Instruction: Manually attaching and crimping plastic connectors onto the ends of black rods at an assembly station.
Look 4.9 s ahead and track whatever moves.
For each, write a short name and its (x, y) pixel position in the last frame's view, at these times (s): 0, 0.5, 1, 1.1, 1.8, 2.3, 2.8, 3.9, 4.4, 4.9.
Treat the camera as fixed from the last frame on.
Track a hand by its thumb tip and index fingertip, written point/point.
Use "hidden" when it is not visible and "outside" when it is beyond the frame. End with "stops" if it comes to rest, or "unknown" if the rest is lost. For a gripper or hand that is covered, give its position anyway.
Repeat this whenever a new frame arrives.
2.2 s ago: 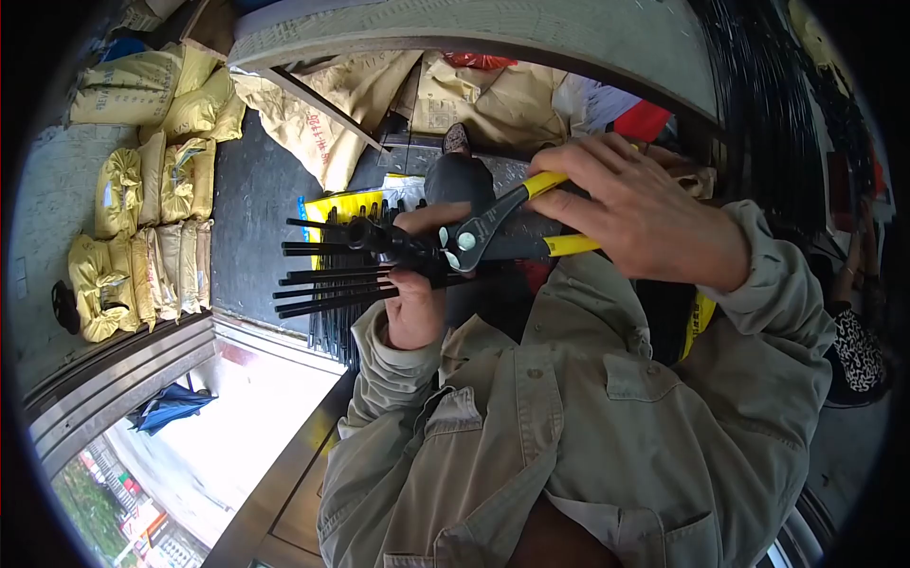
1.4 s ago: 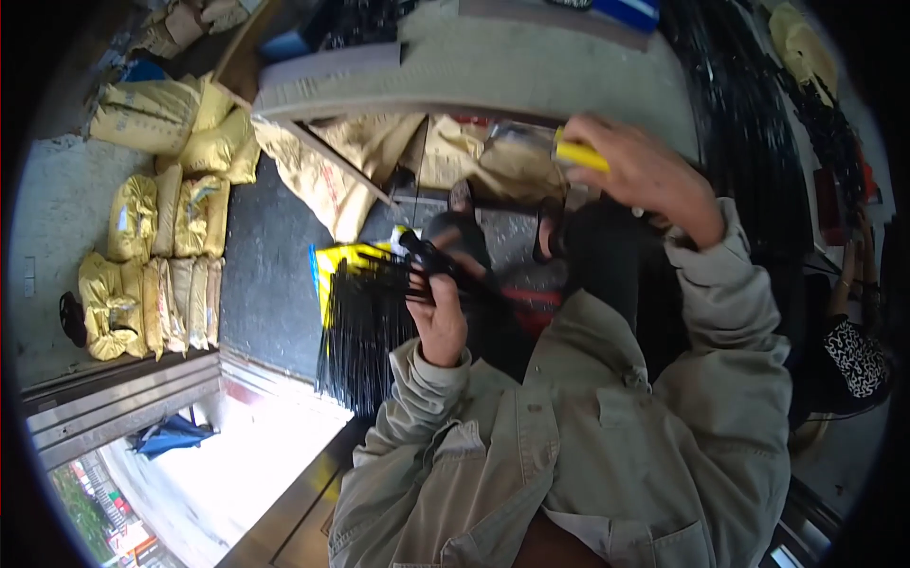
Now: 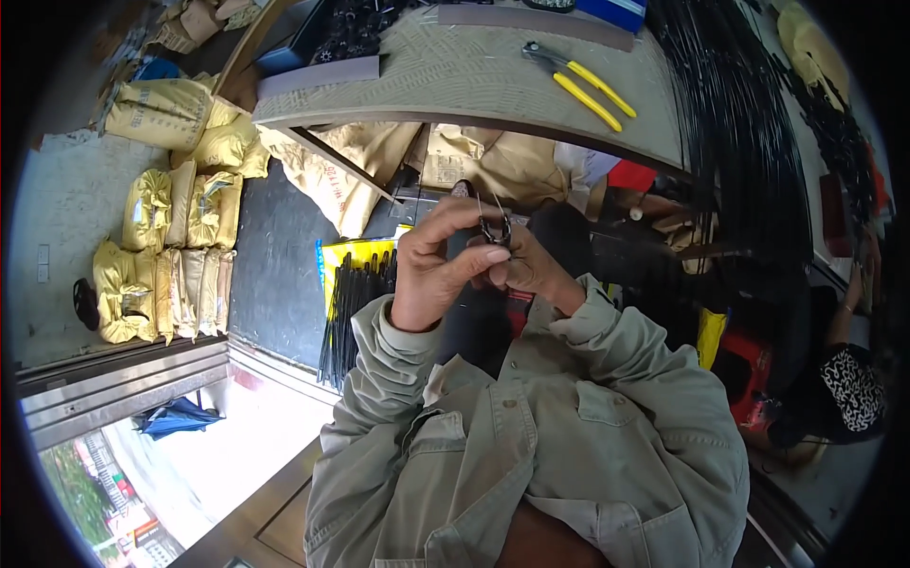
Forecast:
wired bundle of black ribs: (495, 236) (459, 231) (400, 229) (405, 225) (441, 177) (507, 182) (501, 190) (490, 191) (481, 196) (462, 229)
round black plastic connector: hidden hidden hidden hidden (426, 107) (506, 157) (502, 164) (495, 175) (485, 183) (458, 212)
left hand: (498, 254)/(491, 215) (461, 239)/(455, 220) (417, 241)/(421, 221) (419, 233)/(420, 213) (461, 185)/(451, 158) (524, 185)/(508, 158) (488, 193)/(496, 163) (494, 206)/(480, 163) (481, 209)/(466, 165) (450, 234)/(445, 195)
right hand: (496, 275)/(474, 267) (469, 253)/(492, 235) (392, 67)/(391, 65) (368, 45)/(371, 43) (440, 108)/(425, 88) (535, 181)/(524, 144) (527, 174)/(515, 146) (513, 177)/(507, 163) (505, 183)/(493, 168) (488, 241)/(487, 218)

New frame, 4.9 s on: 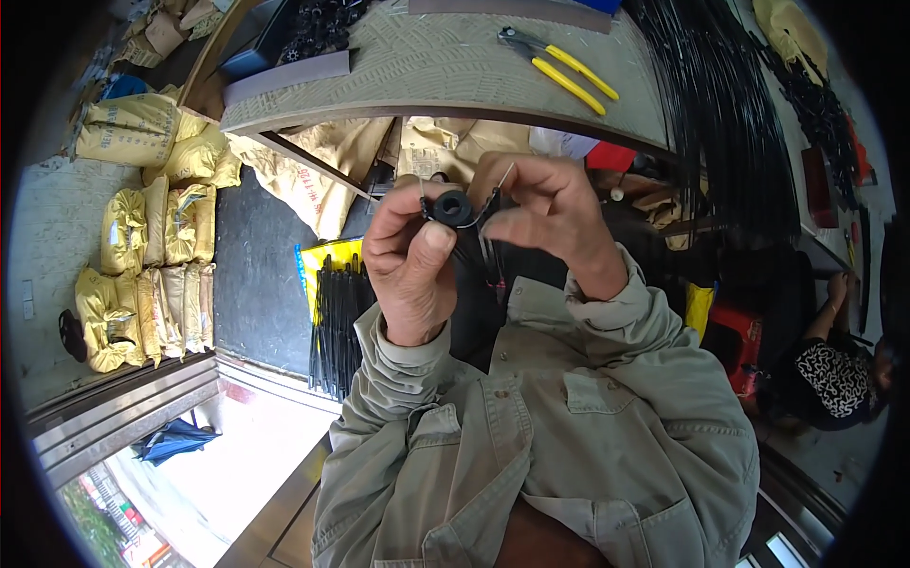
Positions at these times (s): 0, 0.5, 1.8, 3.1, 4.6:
yellow-handled pincers: (557, 67) (557, 67) (557, 67) (557, 67) (556, 225)
wired bundle of black ribs: (458, 227) (440, 267) (439, 282) (435, 316) (422, 302)
round black plastic connector: (452, 209) (437, 252) (419, 274) (433, 312) (419, 296)
left hand: (446, 234)/(437, 191) (418, 273)/(424, 235) (405, 290)/(403, 255) (475, 333)/(457, 282) (414, 323)/(447, 268)
right hand: (486, 239)/(482, 213) (454, 290)/(461, 253) (440, 288)/(451, 260) (465, 302)/(451, 288) (567, 188)/(560, 192)

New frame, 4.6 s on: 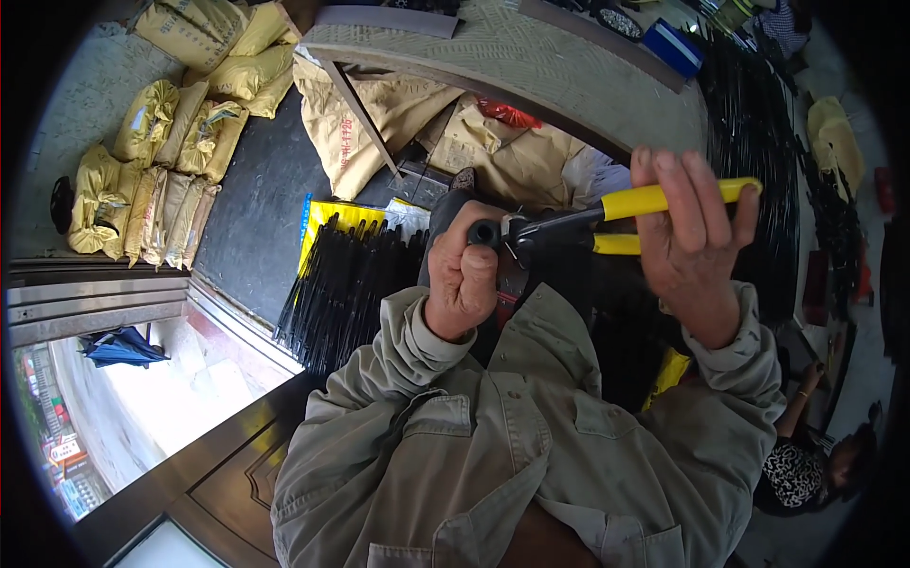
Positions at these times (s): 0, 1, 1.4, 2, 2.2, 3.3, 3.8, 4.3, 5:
yellow-handled pincers: (604, 224) (605, 267) (597, 316) (589, 265) (565, 256) (623, 5) (616, 20) (582, 167) (591, 177)
wired bundle of black ribs: (483, 241) (508, 290) (508, 307) (508, 269) (500, 247) (451, 198) (438, 185) (494, 236) (496, 253)
round black plastic connector: (483, 234) (506, 286) (507, 306) (506, 266) (498, 244) (450, 196) (434, 182) (493, 232) (495, 250)
left hand: (482, 251)/(508, 224) (548, 331)/(552, 248) (527, 357)/(562, 284) (541, 315)/(543, 244) (498, 256)/(516, 210) (441, 198)/(476, 185) (411, 177)/(468, 178) (473, 236)/(513, 220) (480, 263)/(512, 229)
right hand: (636, 188)/(643, 181) (627, 276)/(627, 250) (619, 361)/(599, 301) (610, 288)/(609, 259) (575, 274)/(576, 253) (623, 26)/(631, 22) (592, 56)/(593, 60) (517, 243)/(526, 222) (517, 264)/(524, 241)

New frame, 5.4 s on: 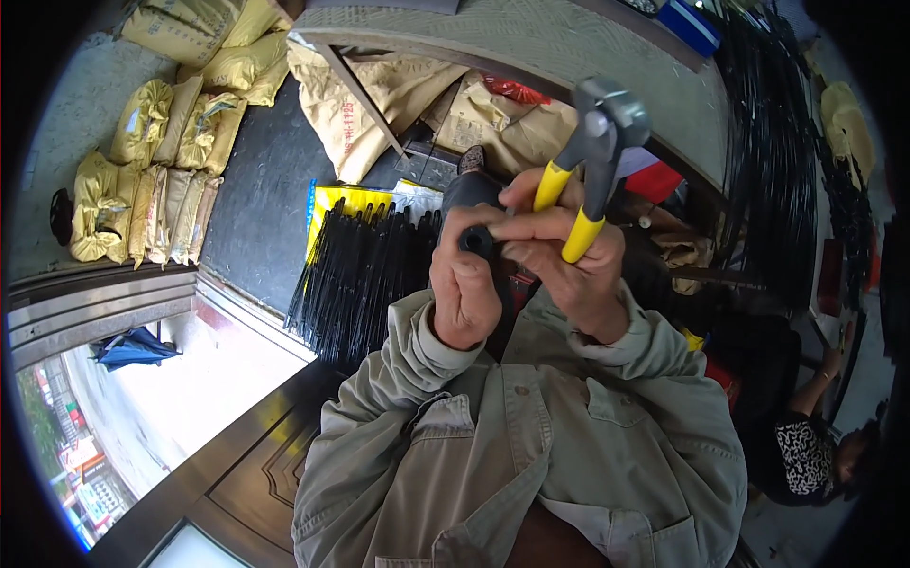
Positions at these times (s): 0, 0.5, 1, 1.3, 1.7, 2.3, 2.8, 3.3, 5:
yellow-handled pincers: (584, 177) (564, 243) (559, 235) (564, 250) (603, 265) (662, 77) (681, 83) stops
wired bundle of black ribs: (481, 246) (471, 253) (458, 252) (463, 249) (482, 260) (208, 322) (339, 249) hidden hidden
round black plastic connector: (476, 241) (469, 250) (456, 249) (459, 246) (480, 257) (97, 465) hidden hidden hidden
left hand: (463, 258)/(494, 220) (458, 261)/(490, 220) (446, 273)/(475, 209) (436, 254)/(500, 221) (459, 273)/(520, 243) (112, 467)/(109, 420) (381, 214)/(348, 193) (512, 210)/(514, 173) (718, 229)/(734, 193)
right hand: (511, 256)/(514, 233) (610, 232)/(600, 215) (618, 232)/(615, 210) (603, 253)/(590, 234) (645, 306)/(636, 293) (669, 94)/(675, 75) (727, 116)/(746, 116) (751, 123)/(755, 130) unknown

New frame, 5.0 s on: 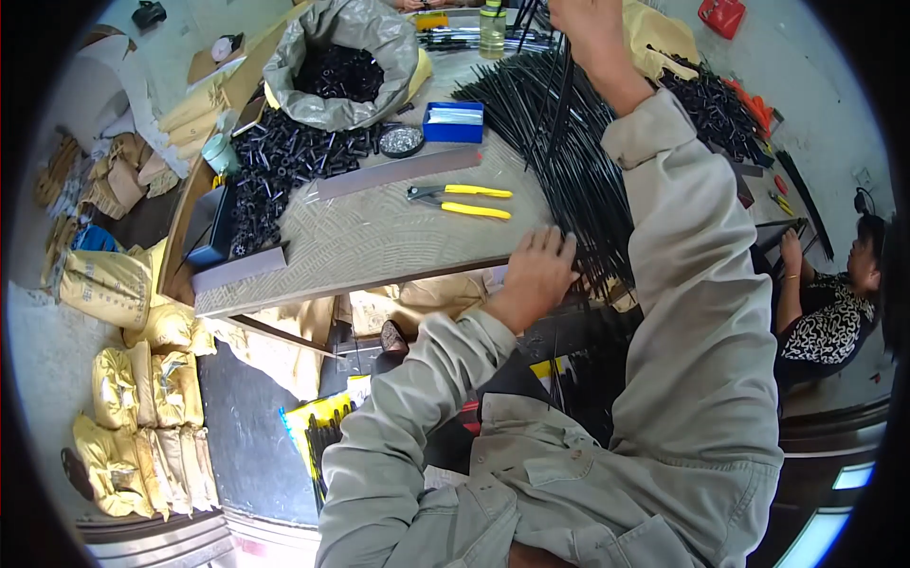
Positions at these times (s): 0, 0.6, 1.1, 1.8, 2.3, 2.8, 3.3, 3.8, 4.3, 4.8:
bundle of loose black ribs: (559, 92) (600, 78) (432, 97) (302, 205) (320, 222) (339, 209) (339, 208) (299, 251) (343, 217) (352, 217)
small bunch of black ribs: hidden hidden hidden hidden hidden hidden (392, 195) (474, 63) hidden hidden
left hand: (572, 275)/(565, 235) (550, 174)/(536, 145) (528, 346)/(529, 333) (274, 151)/(301, 143) (294, 166)/(320, 157) (303, 158)/(333, 148) (303, 150)/(332, 140) (265, 186)/(298, 186) (310, 157)/(338, 149) (326, 166)/(357, 142)
right hand: outside outside outside/(428, 0) (313, 267)/(322, 255) (351, 247)/(352, 247) (353, 217)/(359, 229) (360, 182)/(364, 195) (458, 30)/(462, 55) (390, 301)/(389, 291) (374, 241)/(382, 248)

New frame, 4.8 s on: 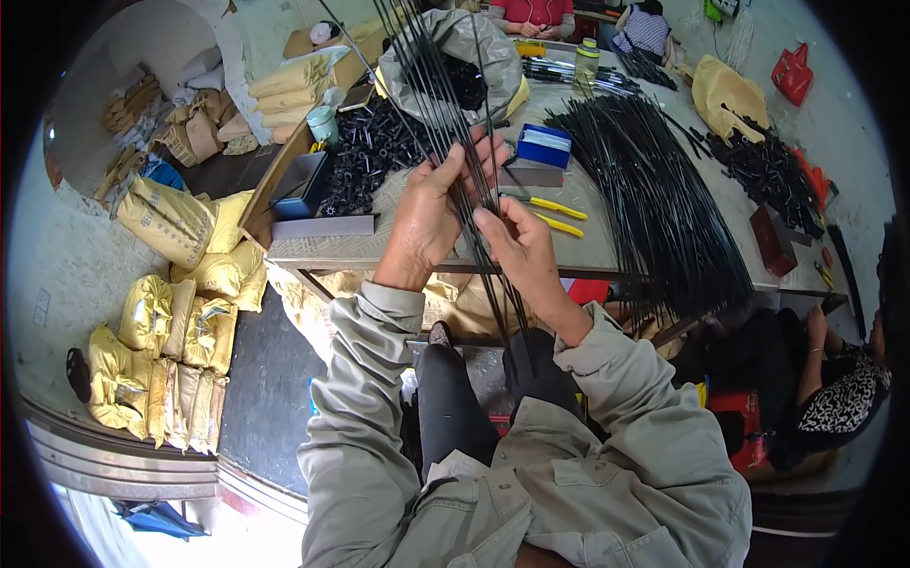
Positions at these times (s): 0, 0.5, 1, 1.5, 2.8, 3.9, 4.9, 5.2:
bundle of loose black ribs: (466, 192) (468, 194) (456, 183) (452, 175) (477, 213) (468, 220) stops
left hand: (458, 145)/(482, 135) (461, 150)/(486, 141) (464, 150)/(473, 137) (469, 148)/(471, 132) (459, 210)/(467, 198) (479, 278)/(487, 226) (480, 278)/(482, 219) (476, 274)/(480, 218)
right hand: (480, 216)/(483, 225) (484, 211)/(487, 220) (521, 157)/(519, 174) (657, 162)/(667, 163) (481, 306)/(465, 303) (581, 255)/(554, 272) (611, 205)/(609, 201) (580, 212)/(582, 202)

